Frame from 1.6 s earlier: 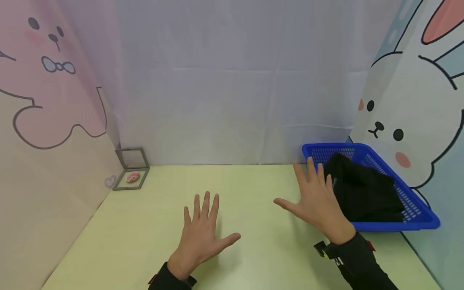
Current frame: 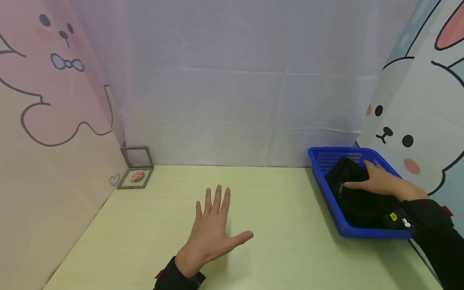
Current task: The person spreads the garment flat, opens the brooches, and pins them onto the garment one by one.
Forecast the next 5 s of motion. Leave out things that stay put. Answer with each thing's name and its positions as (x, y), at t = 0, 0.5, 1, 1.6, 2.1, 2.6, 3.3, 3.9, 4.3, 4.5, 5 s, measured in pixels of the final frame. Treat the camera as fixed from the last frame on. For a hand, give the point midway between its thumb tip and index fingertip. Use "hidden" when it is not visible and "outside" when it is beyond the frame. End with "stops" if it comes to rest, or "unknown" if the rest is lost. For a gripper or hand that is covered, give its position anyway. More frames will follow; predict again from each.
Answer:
black button-up shirt: (364, 197) (360, 198) (356, 201) (355, 199) (355, 200) (360, 195) (363, 173) (338, 159) (313, 171) (302, 176) (275, 199)
right hand: (355, 171) (350, 178) (350, 191) (354, 192) (355, 193) (364, 186) (374, 160) (345, 147) (313, 155) (303, 161) (276, 178)

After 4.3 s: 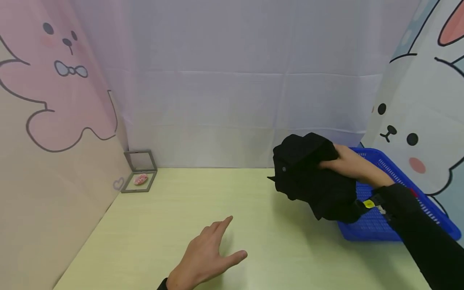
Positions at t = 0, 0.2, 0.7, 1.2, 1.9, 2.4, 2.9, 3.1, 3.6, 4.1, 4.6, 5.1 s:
black button-up shirt: (316, 176) (305, 181) (278, 204) (264, 210) (266, 213) (255, 221) (248, 229) (246, 229) (242, 231) (248, 229) (252, 234) (249, 237)
left hand: (237, 233) (238, 233) (243, 233) (239, 227) (245, 231) (239, 231) (222, 223) (216, 221) (211, 229) (219, 212) (230, 205) (224, 204)
right hand: (316, 157) (306, 163) (279, 181) (261, 186) (274, 207) (261, 222) (254, 241) (254, 231) (244, 189) (258, 194) (262, 221) (257, 216)

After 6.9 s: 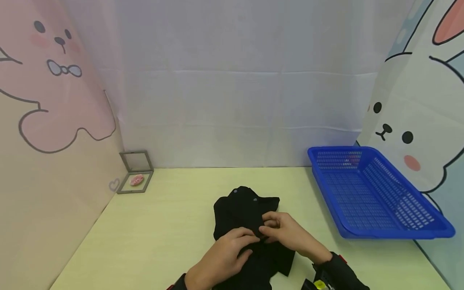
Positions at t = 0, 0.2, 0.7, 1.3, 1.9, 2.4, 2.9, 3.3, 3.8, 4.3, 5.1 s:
black button-up shirt: (250, 234) (250, 233) (254, 229) (251, 232) (251, 232) (254, 231) (253, 231) (247, 228) (246, 229) (241, 219) (234, 225)
left hand: (255, 246) (250, 255) (239, 258) (213, 241) (224, 225) (228, 220) (224, 224) (207, 210) (205, 214) (192, 207) (195, 234)
right hand: (258, 224) (259, 221) (276, 196) (281, 202) (259, 243) (234, 275) (231, 276) (231, 263) outside (262, 222) (255, 223)

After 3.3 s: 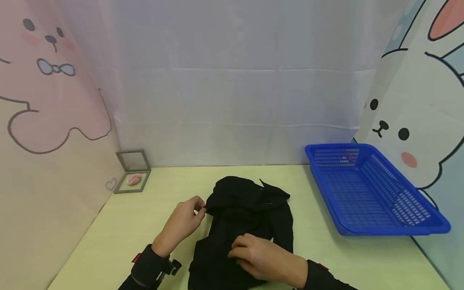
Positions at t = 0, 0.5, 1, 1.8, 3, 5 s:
black button-up shirt: (245, 228) (244, 229) (239, 219) (232, 225) (237, 221) (235, 221)
left hand: (205, 211) (204, 215) (190, 208) (193, 235) (220, 239) (224, 234)
right hand: (230, 263) outside (260, 222) (253, 224) (232, 243) unknown

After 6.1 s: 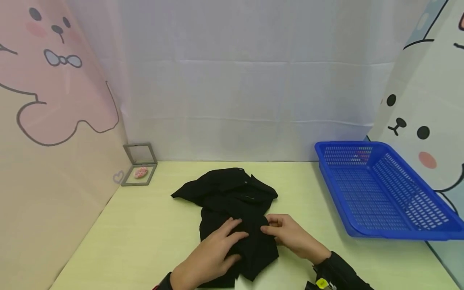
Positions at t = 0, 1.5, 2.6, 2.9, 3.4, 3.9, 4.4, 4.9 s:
black button-up shirt: (233, 216) (225, 224) (223, 225) (222, 224) (220, 222) (212, 216) (215, 223) (211, 226)
left hand: (241, 241) (216, 250) (217, 252) (214, 250) (197, 229) (148, 190) (203, 229) (245, 269)
right hand: (259, 227) (260, 215) (224, 191) (221, 203) (238, 213) (231, 228) (237, 238) (258, 230)

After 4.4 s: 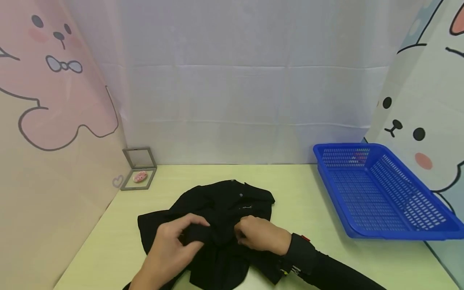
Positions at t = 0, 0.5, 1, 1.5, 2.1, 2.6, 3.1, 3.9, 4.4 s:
black button-up shirt: (216, 226) (212, 229) (225, 229) (231, 230) (232, 233) (232, 231) (239, 226) (228, 230) (225, 228)
left hand: (204, 232) (247, 272) (221, 253) (219, 260) (227, 266) (226, 253) (222, 237) (167, 235) (171, 239)
right hand: (238, 241) (258, 232) (288, 215) (270, 207) (210, 212) (213, 199) (260, 153) (291, 178) (294, 187)

